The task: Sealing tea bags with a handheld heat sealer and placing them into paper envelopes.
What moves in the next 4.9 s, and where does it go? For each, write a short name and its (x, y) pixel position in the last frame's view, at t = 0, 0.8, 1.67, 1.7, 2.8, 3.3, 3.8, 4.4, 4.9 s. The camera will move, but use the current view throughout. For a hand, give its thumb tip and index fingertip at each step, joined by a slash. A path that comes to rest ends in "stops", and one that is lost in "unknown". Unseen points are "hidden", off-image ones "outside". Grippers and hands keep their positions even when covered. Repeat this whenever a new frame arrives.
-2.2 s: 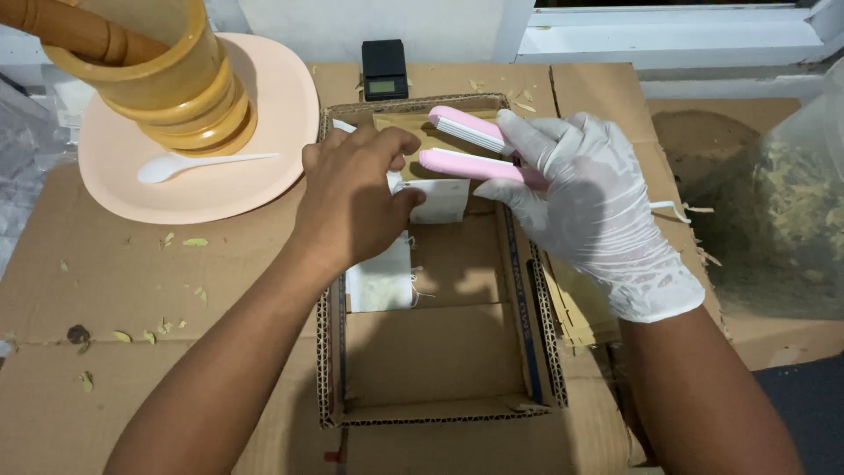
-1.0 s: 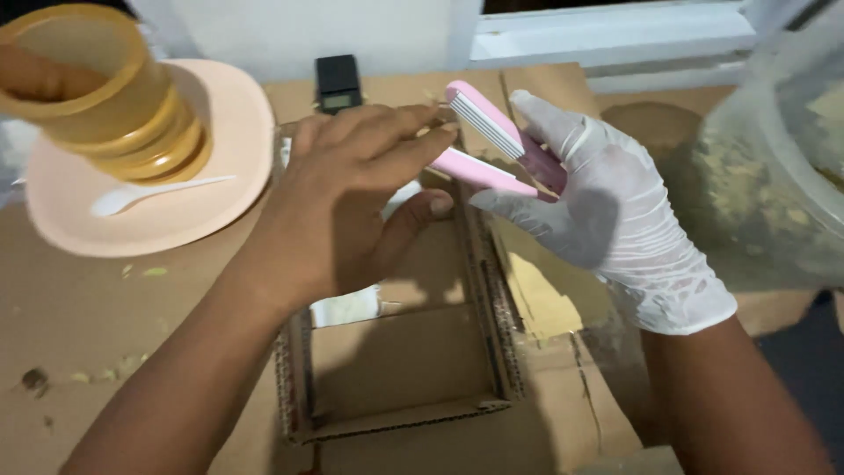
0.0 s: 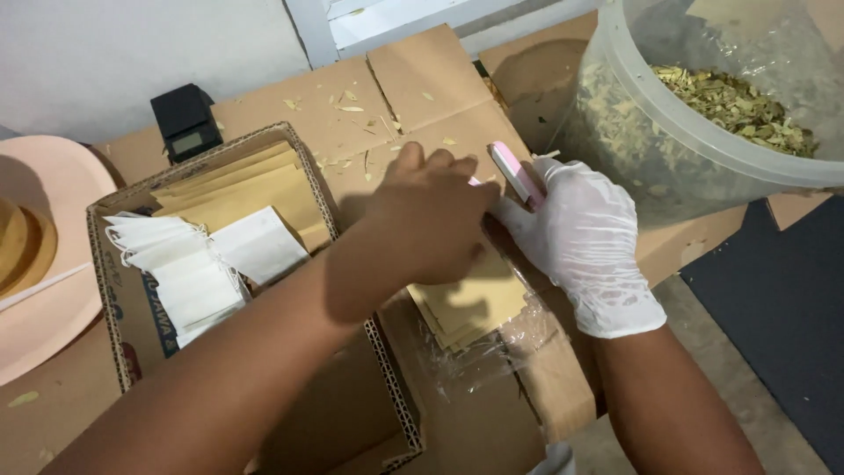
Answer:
pink handheld heat sealer: (522, 193) (499, 174) (505, 228) stops
tan paper envelope: (468, 282) (456, 265) (436, 172) (436, 173) (196, 284) (200, 284) (223, 223) (232, 248) (222, 241)
left hand: (478, 248)/(484, 211) (460, 220)/(425, 178) (388, 131)/(374, 108) (385, 131)/(369, 109) (90, 321)/(20, 231) (131, 283)/(113, 210) (232, 296)/(169, 192) (241, 299)/(167, 234) (198, 285)/(164, 222)
right hand: (500, 206)/(525, 192) (443, 234)/(450, 197) (469, 199)/(478, 132) (471, 198)/(477, 132) (115, 288)/(106, 175) (171, 255)/(180, 152) (191, 225)/(207, 176) (173, 265)/(170, 194) (156, 271)/(155, 168)

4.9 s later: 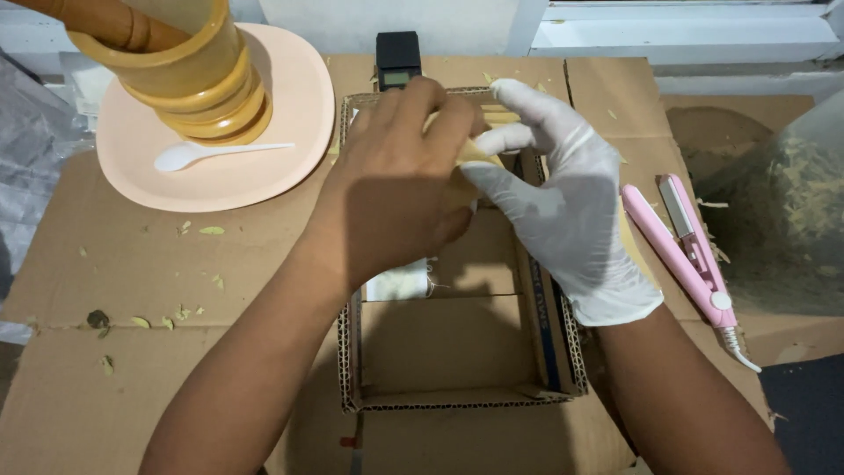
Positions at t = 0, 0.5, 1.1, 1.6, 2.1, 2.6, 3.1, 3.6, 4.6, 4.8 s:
tan paper envelope: (464, 165) (452, 152) (456, 157) (459, 159) (460, 165) (447, 161) (436, 167) stops
white tea bag: (471, 186) (471, 186) (471, 186) hidden hidden hidden hidden hidden (494, 159) (496, 179)
left hand: (451, 191)/(469, 129) (441, 207)/(457, 94) (451, 202)/(461, 99) (465, 205)/(459, 103) (459, 226)/(461, 107) (473, 241)/(443, 88) (460, 214)/(445, 116) (471, 213)/(443, 115) (474, 222)/(440, 113) (476, 219)/(437, 114)
right hand: (466, 162)/(501, 83) (467, 167)/(508, 73) (460, 177)/(504, 66) (466, 172)/(509, 62) (453, 185)/(502, 69) (456, 178)/(509, 60) (466, 184)/(508, 62) (491, 153)/(512, 48) (506, 147)/(492, 160) (510, 139)/(495, 85)

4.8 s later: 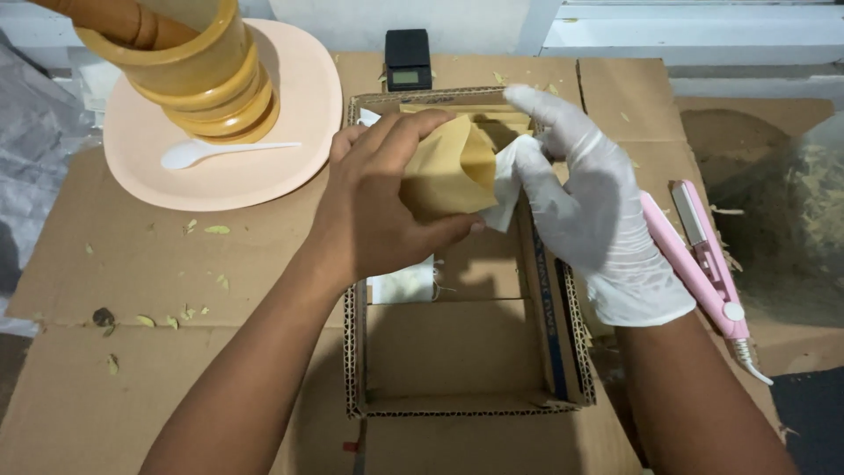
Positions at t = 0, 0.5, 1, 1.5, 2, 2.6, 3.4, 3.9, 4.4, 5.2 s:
white tea bag: (508, 185) (535, 149) (537, 128) (525, 135) (519, 137) (516, 129) (496, 138) (494, 147) (491, 150) (485, 151)
left hand: (487, 226)/(449, 117) (481, 227)/(450, 112) (477, 229)/(447, 113) (479, 229)/(451, 109) (475, 239)/(453, 111) (478, 229)/(445, 101) stops
right hand: (524, 145)/(510, 89) (556, 157)/(565, 88) (580, 138)/(578, 98) (564, 154)/(571, 113) (544, 153)/(554, 124) (501, 174)/(525, 138) (488, 189)/(503, 147) (499, 186)/(513, 135) stops

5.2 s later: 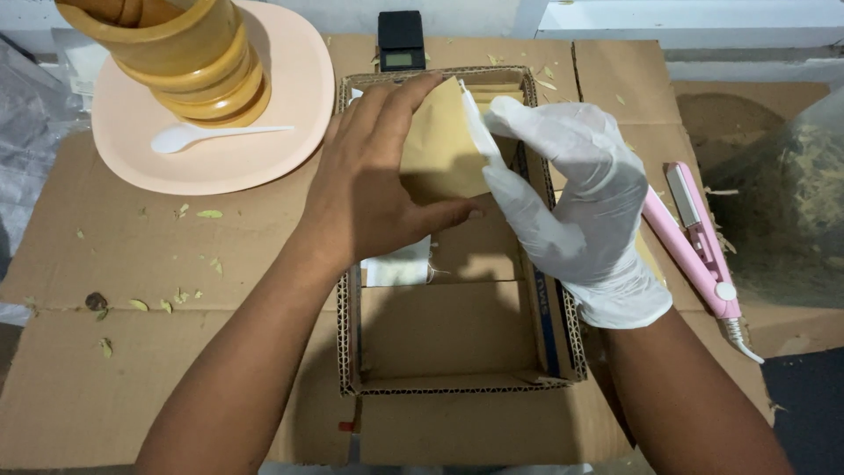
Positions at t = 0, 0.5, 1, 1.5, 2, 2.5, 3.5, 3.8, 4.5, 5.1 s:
tan paper envelope: (439, 142) (453, 149) (447, 150) (456, 155) (461, 162) (469, 162) (468, 158) (465, 149) (454, 156) (454, 150)
white tea bag: (477, 127) (489, 120) (487, 136) (493, 147) hidden hidden hidden hidden hidden hidden
left hand: (475, 212)/(437, 75) (472, 214)/(452, 90) (470, 200)/(444, 94) (476, 198)/(458, 107) (463, 220)/(453, 108) (474, 239)/(460, 108) (473, 226)/(454, 109) (477, 220)/(445, 100) (472, 214)/(444, 97) (471, 199)/(444, 88)
right hand: (495, 165)/(505, 113) (485, 160)/(531, 75) (485, 166)/(525, 77) (460, 186)/(511, 67) (480, 176)/(509, 67) (477, 164)/(513, 68) (473, 166)/(524, 59) (471, 162)/(548, 53) (480, 163)/(520, 59) (525, 130)/(564, 50)

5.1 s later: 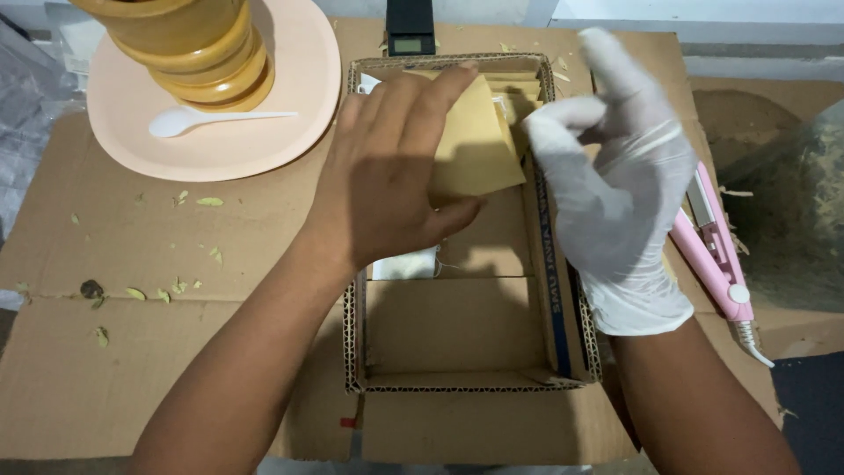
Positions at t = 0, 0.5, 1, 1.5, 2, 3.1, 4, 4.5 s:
tan paper envelope: (470, 142) (470, 143) (466, 140) (465, 141) (463, 135) (487, 169) (478, 132) (483, 129)
left hand: (485, 194)/(463, 76) (483, 215)/(469, 78) (488, 207)/(461, 77) (491, 208)/(458, 72) (490, 201)/(447, 58) (461, 142)/(466, 150) (462, 78)/(471, 87) (504, 95)/(504, 62)
right hand: (548, 123)/(596, 37) (532, 125)/(565, 56) (520, 150)/(568, 47) (507, 172)/(539, 59) (521, 153)/(609, 37) (517, 134)/(540, 61) (517, 111)/(522, 68) (528, 130)/(538, 88)

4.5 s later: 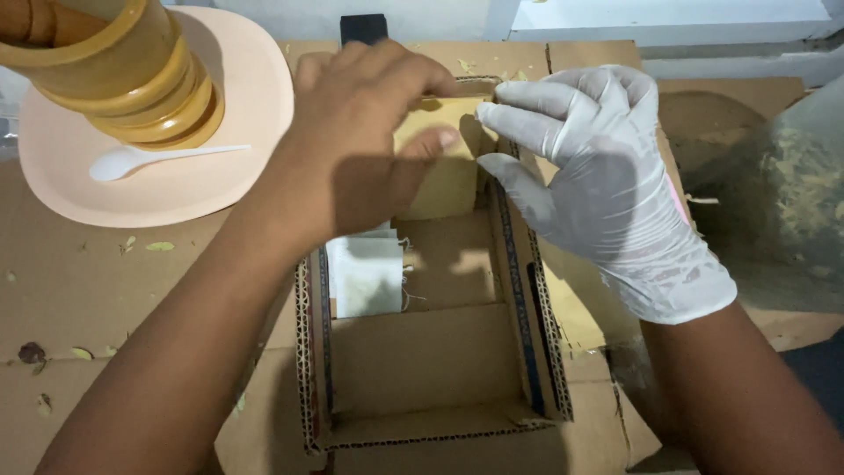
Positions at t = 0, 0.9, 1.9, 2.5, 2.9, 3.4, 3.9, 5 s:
pink handheld heat sealer: (679, 205) (774, 276) (561, 123) (522, 134) (521, 156) (506, 165) (502, 170) (508, 173)
tan paper envelope: (438, 158) (465, 161) (444, 172) (442, 176) (444, 180) (436, 190) (437, 195) (444, 203)
left hand: (450, 129)/(452, 92) (727, 364)/(709, 247) (444, 148)/(442, 71) (398, 143)/(398, 148) (408, 163)/(405, 162) (405, 178)/(404, 183) (407, 182)/(414, 176) (441, 203)/(426, 150)
right hand: (483, 157)/(488, 117) (708, 268)/(718, 230) (509, 148)/(498, 106) (506, 164)/(510, 82) (510, 181)/(505, 118) (496, 180)/(494, 133) (494, 182)/(488, 132) (487, 184)/(491, 143)

